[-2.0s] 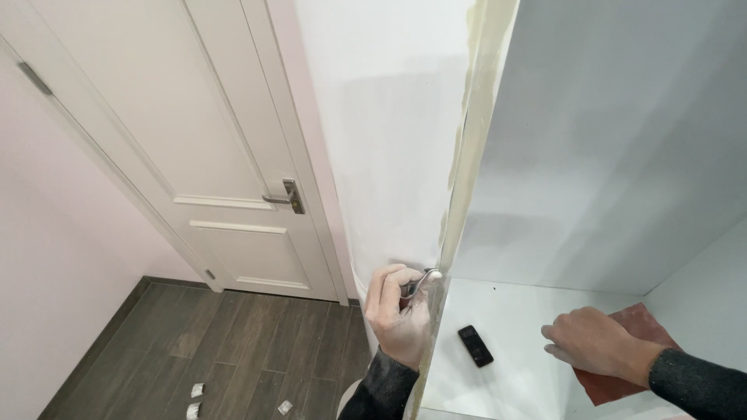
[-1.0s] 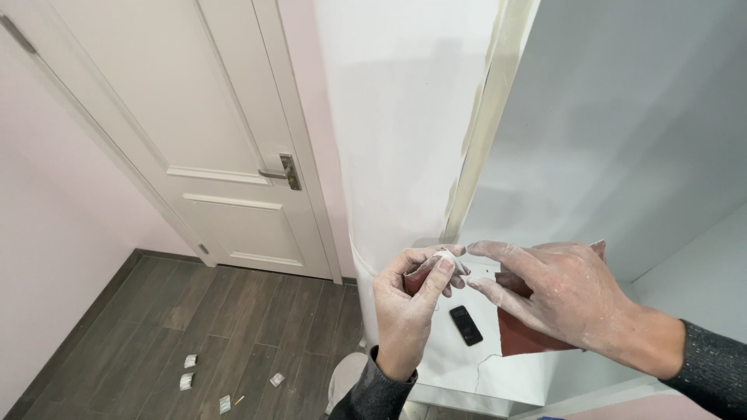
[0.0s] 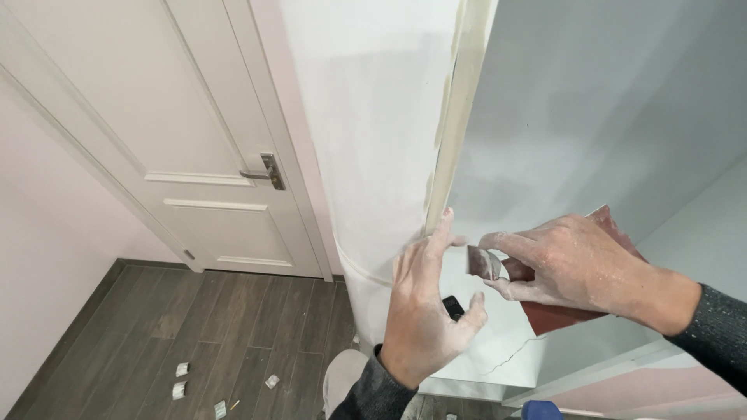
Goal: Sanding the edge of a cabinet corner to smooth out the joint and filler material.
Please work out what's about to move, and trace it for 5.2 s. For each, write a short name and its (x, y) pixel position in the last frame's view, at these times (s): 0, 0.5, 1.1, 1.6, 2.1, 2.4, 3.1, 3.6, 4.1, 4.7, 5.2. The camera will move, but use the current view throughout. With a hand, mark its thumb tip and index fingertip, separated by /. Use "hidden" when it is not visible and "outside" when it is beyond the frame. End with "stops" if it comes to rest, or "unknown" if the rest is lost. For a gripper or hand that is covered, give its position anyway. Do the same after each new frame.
small folded sandpaper piece: (483, 262) (479, 260) (461, 272) (461, 275) (451, 275) (446, 275) (450, 272) (420, 248) (418, 246) (425, 246) (419, 257)
large red-brown sandpaper sheet: (579, 280) (582, 275) (563, 259) (569, 261) (535, 311) (529, 317) (526, 324) (549, 325) (555, 319) (559, 316) (564, 313)
left hand: (476, 294)/(446, 215) (480, 276)/(468, 232) (456, 264)/(461, 265) (450, 266)/(456, 273) (444, 270)/(436, 273) (454, 275)/(419, 262) (457, 274)/(458, 276) (428, 236)/(427, 240) (421, 228)/(424, 234) (437, 231)/(432, 235) (427, 248)/(422, 251)
right hand: (496, 277)/(487, 248) (503, 280)/(487, 243) (488, 263)/(486, 247) (486, 268)/(492, 277) (466, 297)/(468, 273) (467, 283)/(469, 282) (470, 283)/(470, 293) (471, 307)/(472, 294) (478, 304)/(484, 296) (481, 304)/(494, 299) (483, 303)/(497, 299)

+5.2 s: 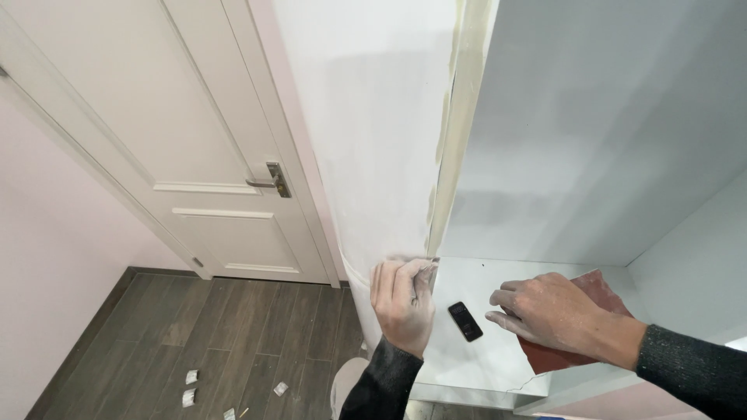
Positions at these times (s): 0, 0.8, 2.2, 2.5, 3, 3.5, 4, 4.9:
small folded sandpaper piece: (423, 273) (417, 286) (414, 258) (417, 252) (414, 284) stops
large red-brown sandpaper sheet: (574, 325) (571, 324) (578, 324) (579, 321) (582, 313) (590, 311) (585, 321) (582, 332)
left hand: (430, 264)/(426, 267) (417, 273)/(418, 282) (415, 247)/(420, 262) (420, 234)/(420, 253) (416, 265)/(415, 286) (423, 273)/(417, 289) (420, 266)/(413, 284) (428, 268)/(417, 283)
right hand: (491, 316)/(505, 311) (492, 311)/(511, 316) (501, 314)/(521, 319) (500, 312)/(519, 316) (504, 302)/(522, 306) (504, 301)/(523, 296) (501, 314)/(517, 307) (502, 327)/(522, 324)

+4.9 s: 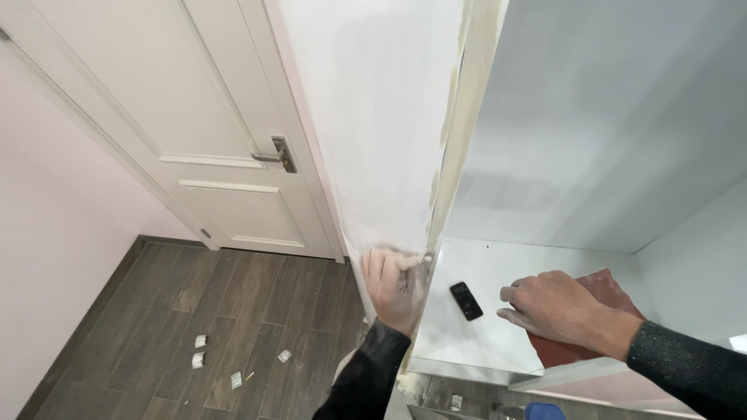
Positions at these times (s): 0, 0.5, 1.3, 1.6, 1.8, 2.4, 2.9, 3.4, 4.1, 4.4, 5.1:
small folded sandpaper piece: (416, 267) (416, 251) (413, 258) (420, 243) (412, 278) (418, 249) (411, 274) (411, 275) (410, 284) (412, 270) (408, 257)
left hand: (429, 253)/(417, 268) (417, 230)/(416, 248) (429, 240)/(413, 259) (435, 231)/(422, 244) (410, 270)/(408, 283) (436, 238)/(417, 249) (415, 262)/(407, 276) (413, 262)/(409, 279) (418, 275)/(406, 287) (422, 259)/(408, 274) (413, 236)/(406, 262)

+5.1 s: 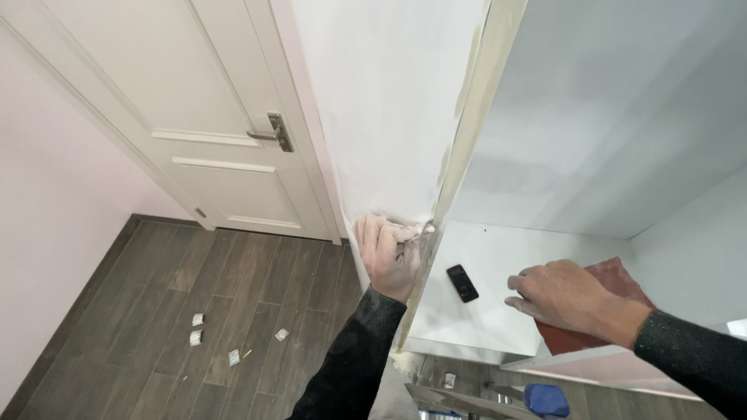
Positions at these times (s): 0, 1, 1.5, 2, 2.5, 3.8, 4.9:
small folded sandpaper piece: (414, 237) (421, 257) (425, 223) (421, 240) (416, 257) (418, 253) (424, 256)
left hand: (420, 216)/(412, 242) (426, 245)/(417, 262) (442, 204)/(424, 224) (441, 225)/(417, 244) (431, 248)/(412, 260) (426, 239)/(414, 256) (427, 247)/(415, 266)

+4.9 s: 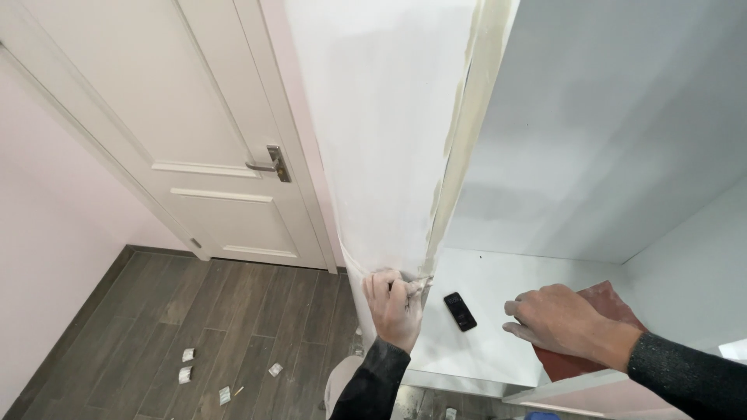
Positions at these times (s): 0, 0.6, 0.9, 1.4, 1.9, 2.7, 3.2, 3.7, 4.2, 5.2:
small folded sandpaper piece: (418, 285) (422, 249) (420, 281) (422, 260) (424, 281) (420, 294) (421, 289) (429, 261) (419, 275) (418, 295)
left hand: (421, 276)/(409, 295) (436, 240)/(415, 264) (428, 271)/(412, 289) (418, 244)/(416, 272) (426, 272)/(421, 295) (428, 283)/(418, 300) (428, 280)/(421, 301) (430, 250)/(425, 275) (417, 274)/(401, 290) (424, 286)/(419, 302)
right hand: (509, 327)/(532, 323) (510, 327)/(531, 323) (512, 327)/(534, 324) (519, 326)/(534, 328) (520, 323)/(536, 326) (514, 323)/(536, 320) (519, 323)/(534, 325) (523, 319)/(538, 321) (515, 322)/(536, 317) (518, 316)/(535, 319)

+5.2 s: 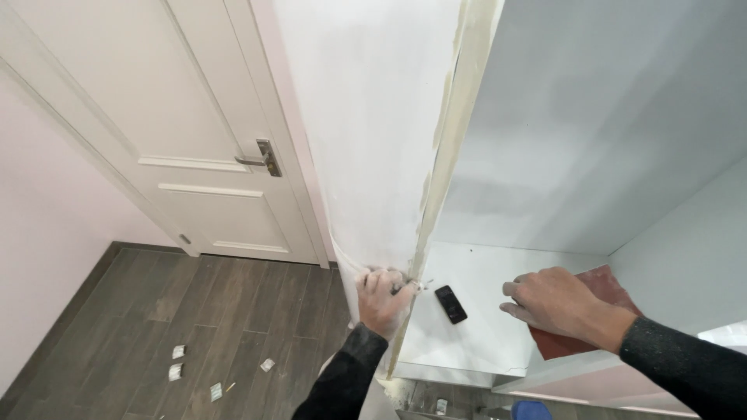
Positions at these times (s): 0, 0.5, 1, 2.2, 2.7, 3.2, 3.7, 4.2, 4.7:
small folded sandpaper piece: (411, 286) (422, 256) (426, 245) (406, 271) (405, 252) (409, 280) (417, 297) (430, 314) (431, 313)
large red-brown sandpaper sheet: (582, 314) (585, 312) (587, 314) (587, 318) (587, 318) (585, 312) (532, 333) (519, 342) (513, 337)
left hand: (417, 277)/(412, 294) (428, 248)/(410, 266) (431, 232)/(421, 254) (414, 266)/(410, 277) (407, 242)/(407, 257) (420, 270)/(408, 283) (419, 296)/(420, 301) (425, 315)/(424, 324) (430, 311)/(443, 320)
right hand: (510, 305)/(527, 307) (508, 305)/(532, 302) (508, 307)/(532, 304) (509, 312)/(531, 309) (510, 311)/(532, 309) (508, 308)/(528, 304) (456, 328)/(436, 274) (457, 320)/(441, 291) (465, 303)/(459, 293)

